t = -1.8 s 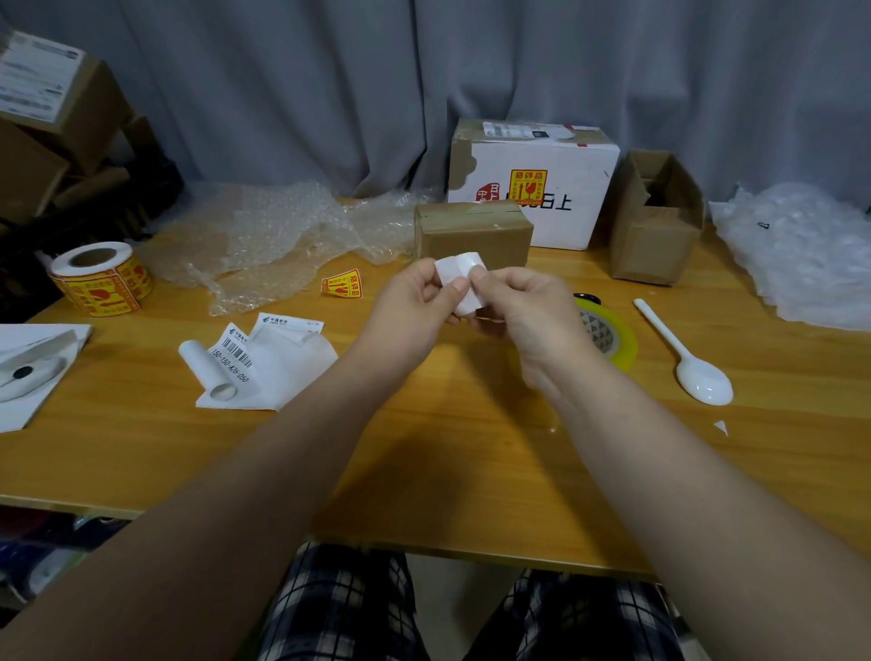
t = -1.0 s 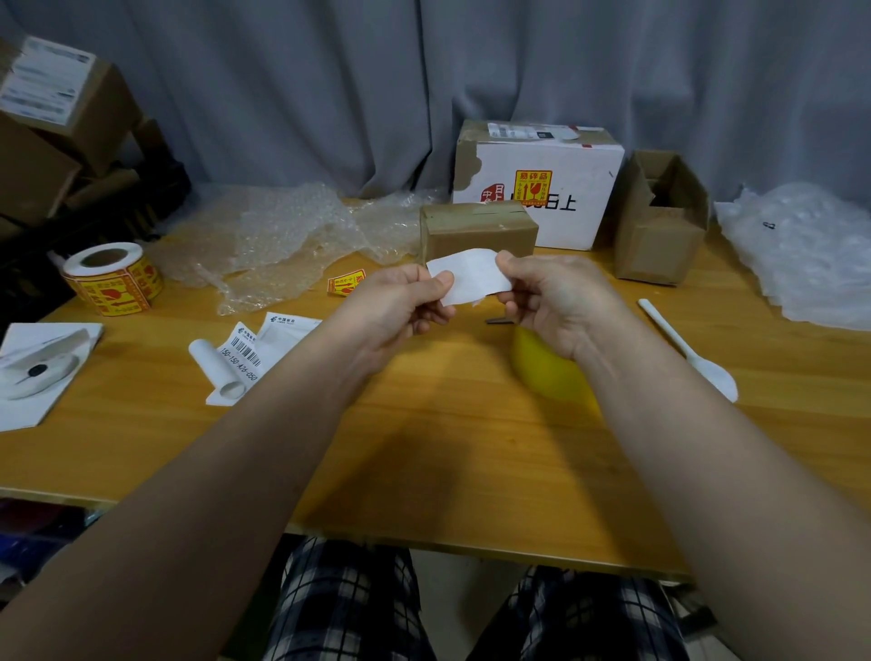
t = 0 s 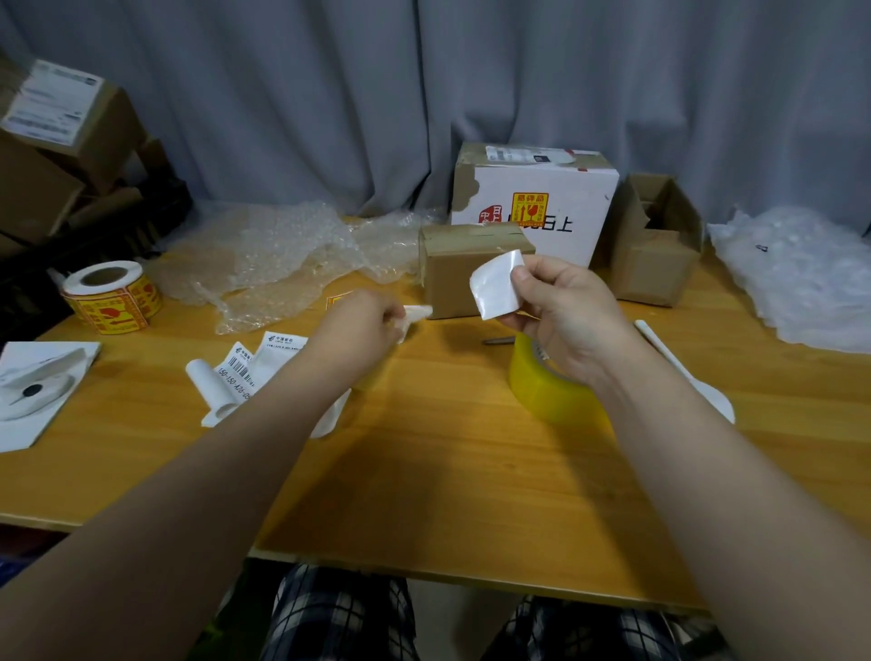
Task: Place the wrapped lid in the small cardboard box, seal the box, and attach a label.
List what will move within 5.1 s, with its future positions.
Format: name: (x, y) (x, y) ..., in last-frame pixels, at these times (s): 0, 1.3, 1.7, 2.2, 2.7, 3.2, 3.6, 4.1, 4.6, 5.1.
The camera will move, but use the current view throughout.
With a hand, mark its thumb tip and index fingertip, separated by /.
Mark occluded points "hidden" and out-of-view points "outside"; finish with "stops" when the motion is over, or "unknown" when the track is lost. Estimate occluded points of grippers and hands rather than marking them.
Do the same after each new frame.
yellow fragile sticker: (497, 284) (491, 253) (505, 251) (519, 232) (510, 253) (497, 252) (496, 260) (514, 271) (518, 275) (505, 264)
small white sticker backing: (412, 318) hidden hidden hidden (396, 324) stops
left hand: (399, 325)/(407, 311) (476, 254)/(481, 259) (458, 264)/(440, 225) (451, 267)/(434, 232) (502, 280)/(505, 289) (485, 285)/(487, 287) (466, 286)/(467, 283) (420, 303)/(415, 326) (429, 293)/(425, 260) (477, 227)/(469, 224)
right hand: (510, 273)/(499, 262) (491, 264)/(495, 269) (502, 251)/(497, 258) (521, 232)/(520, 236) (503, 259)/(506, 263) (489, 272)/(498, 271) (490, 280)/(498, 278) (512, 269)/(518, 278) (514, 264)/(523, 289) (500, 247)/(509, 279)

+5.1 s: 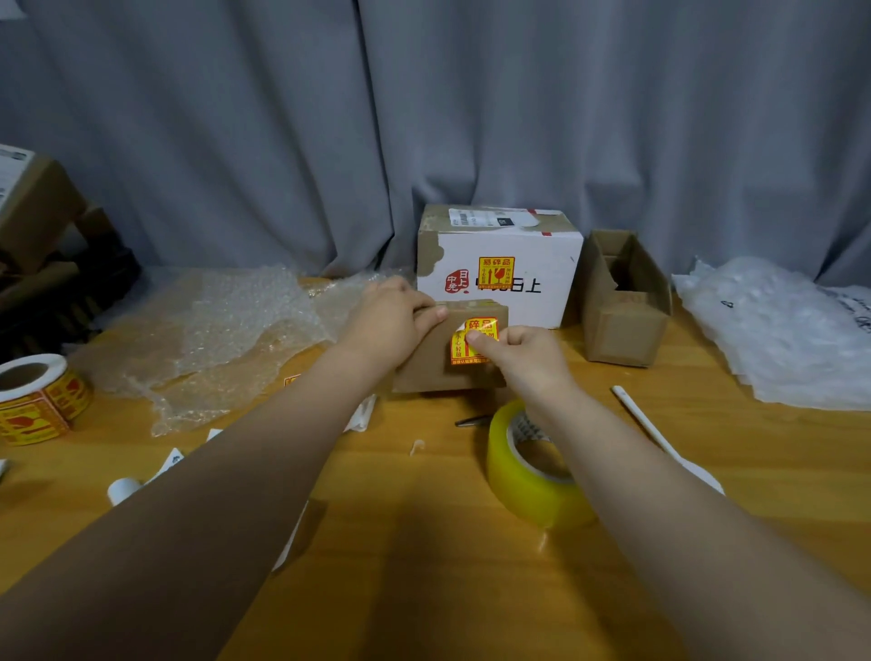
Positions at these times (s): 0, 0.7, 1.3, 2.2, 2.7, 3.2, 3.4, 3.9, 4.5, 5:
small brown cardboard box: (448, 349) (447, 335) (450, 335) (454, 352) (442, 370) (444, 379) stops
yellow fragile sticker: (474, 341) (464, 334) (463, 335) (465, 363) (464, 383) (457, 400) stops
curled white shipping label: (140, 481) (140, 481) (140, 481) (140, 481) (149, 499) (157, 516) (169, 497) (238, 412) (407, 387) (429, 374)
folded translucent backing sheet: (264, 530) (264, 530) (264, 530) (264, 530) (264, 530) (264, 530) (260, 485) (337, 480) stops
left hand: (442, 303)/(434, 296) (461, 318)/(443, 293) (453, 307)/(443, 298) (460, 347)/(439, 314) (434, 350)/(432, 313) (217, 460)/(200, 419) (219, 478)/(188, 430) (234, 357)/(233, 364) (391, 350)/(388, 356) (442, 369)/(438, 361)
right hand: (467, 325)/(479, 355) (454, 316)/(473, 351) (471, 329)/(508, 339) (456, 358)/(480, 318) (465, 343)/(471, 298) (256, 541)/(250, 478) (270, 549)/(280, 495) (313, 358)/(326, 363) (414, 380)/(408, 377) (451, 361)/(427, 344)

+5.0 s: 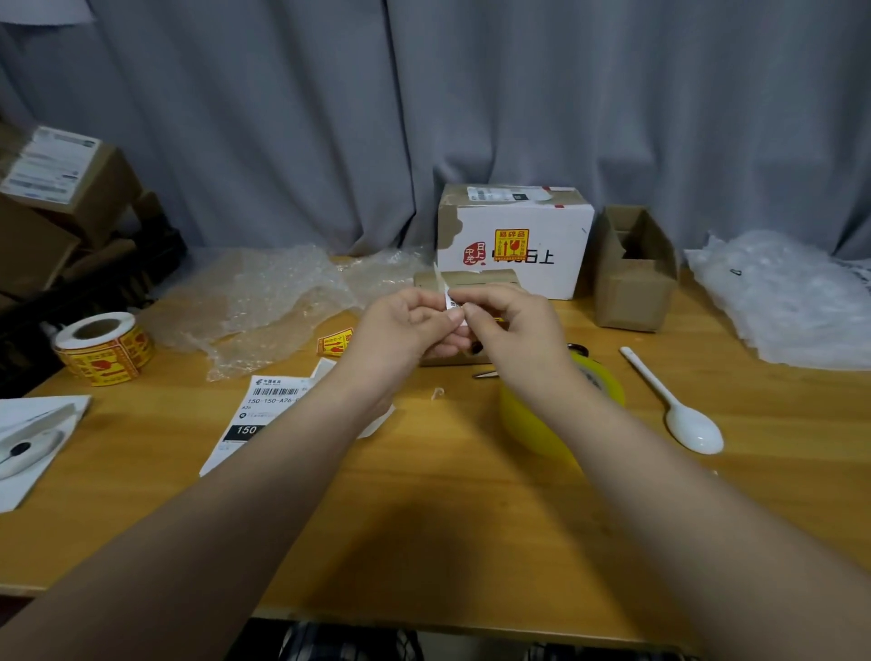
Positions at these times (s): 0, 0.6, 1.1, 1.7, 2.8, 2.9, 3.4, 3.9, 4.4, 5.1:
curled white shipping label: (449, 303) (438, 280) (433, 281) (425, 286) (414, 291) (413, 292) (413, 311) (422, 327) (435, 348) (459, 386)
left hand: (460, 310)/(457, 306) (464, 311)/(472, 306) (455, 300)/(467, 306) (447, 297)/(459, 306) (446, 298)/(457, 309) (444, 301)/(455, 310) (437, 323)/(445, 325) (427, 323)/(440, 328) (428, 359)/(427, 368) (432, 331)/(437, 342)
right hand: (468, 305)/(448, 290) (473, 300)/(457, 283) (466, 298)/(461, 281) (454, 305)/(449, 296) (453, 300)/(446, 301) (452, 303)/(445, 302) (449, 325)/(436, 305) (450, 325)/(436, 308) (443, 309)/(449, 262) (433, 339)/(421, 274)

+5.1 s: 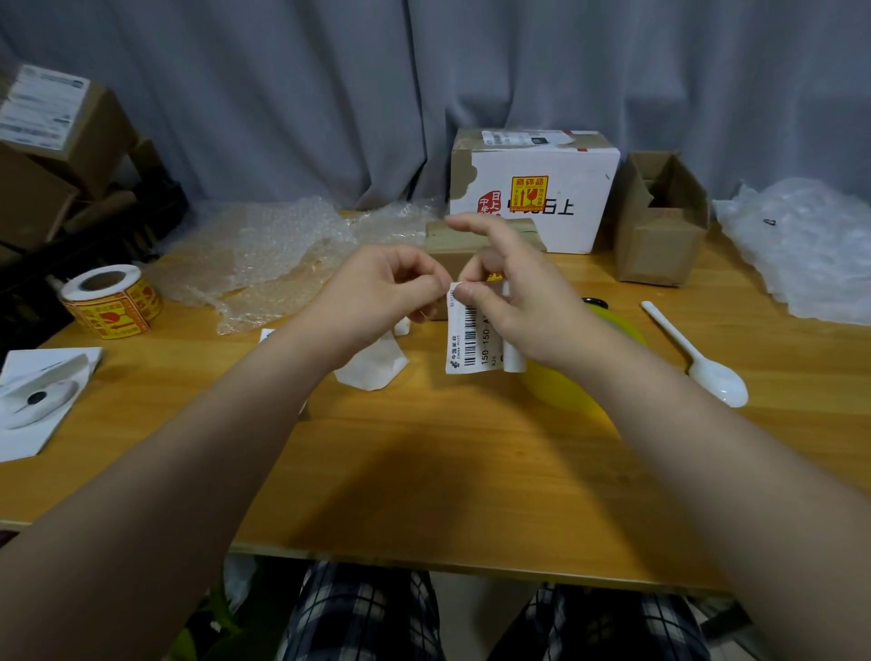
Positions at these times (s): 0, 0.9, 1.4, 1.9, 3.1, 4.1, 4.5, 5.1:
curled white shipping label: (480, 330) (472, 250) (445, 288) (457, 290) (472, 268) (535, 248) (510, 247) (458, 237)
curled white label backing: hidden hidden hidden (453, 299) (452, 277) (315, 268) (329, 298) (315, 299)
left hand: (449, 278)/(454, 289) (448, 261)/(455, 266) (446, 264)/(453, 268) (436, 274)/(448, 281) (445, 264)/(450, 265) (292, 262)/(292, 266) (330, 296)/(331, 280) (447, 250)/(461, 247)
right hand: (450, 286)/(437, 216) (462, 269)/(457, 254) (461, 265)/(449, 251) (477, 260)/(470, 264) (502, 243)/(480, 253) (546, 247)/(550, 245) (521, 240)/(521, 237) (448, 276)/(463, 253)

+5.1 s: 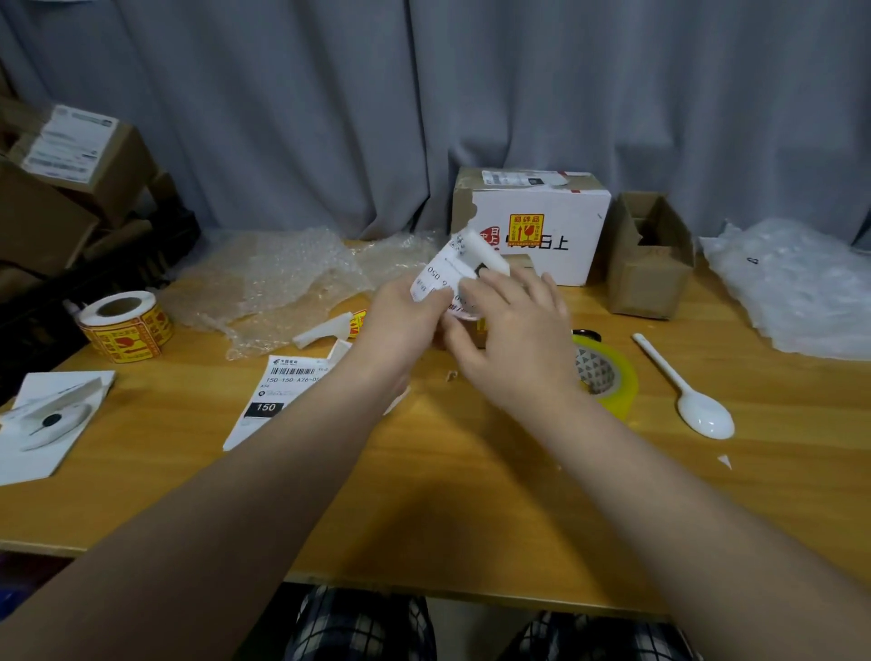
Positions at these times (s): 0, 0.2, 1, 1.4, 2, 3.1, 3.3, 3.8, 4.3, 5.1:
small brown cardboard box: (486, 297) (486, 297) (486, 297) (486, 297) (486, 297) (486, 297) (486, 297) (486, 297) (486, 298) (517, 258)
yellow fragile sticker: (496, 319) (496, 319) (496, 319) (496, 319) (496, 319) (496, 319) (496, 319) (496, 319) (496, 320) (523, 280)
curled white shipping label: (459, 275) (475, 288) (483, 269) (482, 271) (480, 277) (480, 278) (481, 282) (482, 270) (481, 278) (515, 246)
left hand: (449, 287)/(461, 285) (457, 293)/(459, 277) (439, 244)/(433, 251) (441, 244)/(431, 252) (444, 250)/(432, 257) (440, 251)/(432, 254) (426, 259)/(430, 272) (487, 262)/(478, 249) (480, 293)/(458, 250) (506, 249)/(494, 232)
right hand: (449, 312)/(463, 289) (502, 272)/(516, 235) (512, 249)/(532, 236) (520, 245)/(531, 228) (523, 252)/(528, 231) (433, 319)/(463, 245) (419, 319)/(440, 245) (476, 321)/(477, 253) (485, 316)/(519, 241) (530, 267)/(549, 238)

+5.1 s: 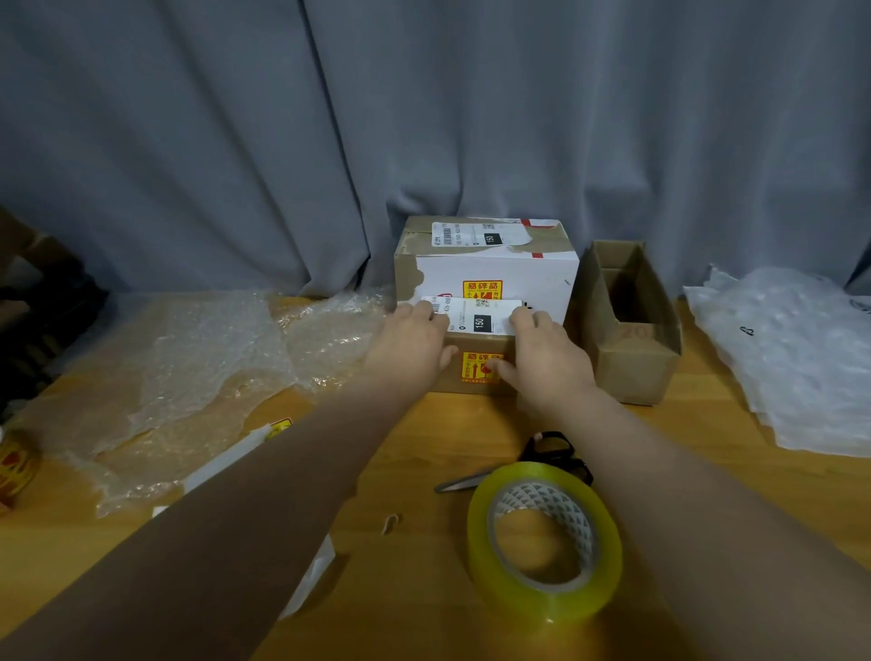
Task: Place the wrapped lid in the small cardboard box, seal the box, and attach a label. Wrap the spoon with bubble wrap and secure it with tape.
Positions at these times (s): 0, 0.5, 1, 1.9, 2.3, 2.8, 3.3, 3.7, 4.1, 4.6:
small brown cardboard box: (472, 346) (465, 343) (459, 344) (474, 368) stops
clear bubble wrap sheet: (207, 395) (195, 389) (243, 304) (374, 362) (362, 440) (476, 504) (494, 502) (502, 556) (488, 552) (488, 552)
yellow packing tape roll: (544, 541) (544, 541) (544, 541) (544, 541) (545, 541) (720, 433) (724, 484) (742, 494) stops
white plastic spoon: (614, 520) (614, 520) (614, 520) (614, 520) (614, 520) (614, 520) (614, 520) (666, 631) outside outside
left hand: (458, 334)/(444, 309) (310, 401)/(311, 387) (225, 222)/(234, 235) (321, 296)/(322, 309) (309, 381)/(312, 400) (411, 434)/(411, 435) (457, 462)/(439, 427) (450, 551)/(458, 510) (439, 595)/(451, 521) (417, 539)/(408, 476)
right hand: (488, 355)/(510, 316) (392, 361)/(393, 322) (392, 336)/(399, 302) (431, 270)/(443, 276) (522, 503)/(500, 465) (775, 447)/(806, 469) (702, 449)/(707, 427) (635, 508)/(638, 459) (646, 524)/(639, 471) (474, 545)/(462, 533)

